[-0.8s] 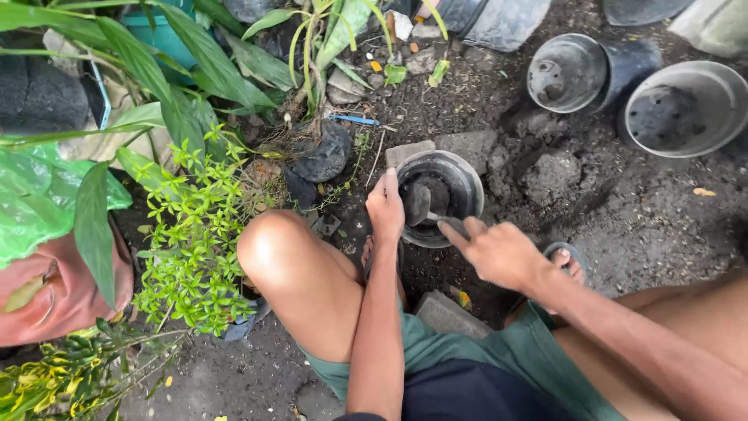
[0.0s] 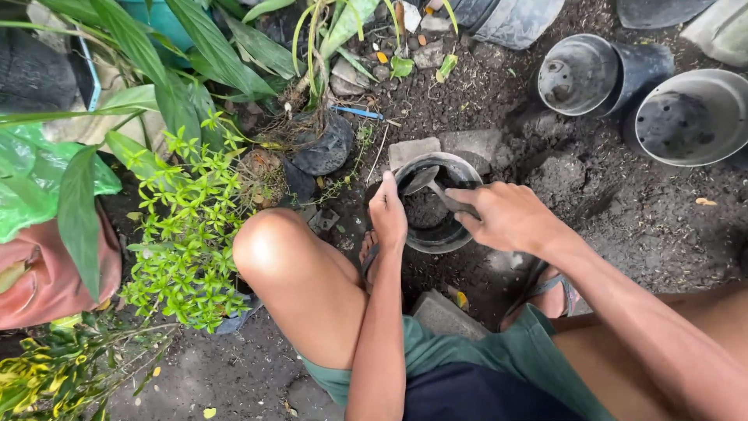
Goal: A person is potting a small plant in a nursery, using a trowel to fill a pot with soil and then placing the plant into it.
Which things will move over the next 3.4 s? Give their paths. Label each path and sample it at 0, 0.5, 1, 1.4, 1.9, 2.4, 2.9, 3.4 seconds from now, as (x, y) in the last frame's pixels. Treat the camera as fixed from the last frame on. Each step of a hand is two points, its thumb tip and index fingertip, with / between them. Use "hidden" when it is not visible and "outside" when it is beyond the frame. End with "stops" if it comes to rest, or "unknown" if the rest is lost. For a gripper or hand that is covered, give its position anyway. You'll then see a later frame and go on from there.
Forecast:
black plastic pot: (436, 202) (434, 202) (433, 203) (453, 199) (606, 155) (656, 151) outside (566, 138)
metal garden trowel: (436, 189) (442, 219) (554, 157) (500, 242) (510, 224) stops
left hand: (390, 177)/(396, 177) (387, 176)/(394, 175) (401, 180)/(399, 176) (413, 170)/(411, 165) (544, 114)/(533, 105) (494, 112)/(492, 87) (489, 125)/(484, 101) (499, 128)/(494, 129)
right hand: (469, 216)/(452, 197) (480, 246)/(462, 224) (555, 200)/(565, 180) (482, 254)/(495, 251) (700, 167)/(633, 126) (626, 165)/outside outside (737, 64)/(686, 69)

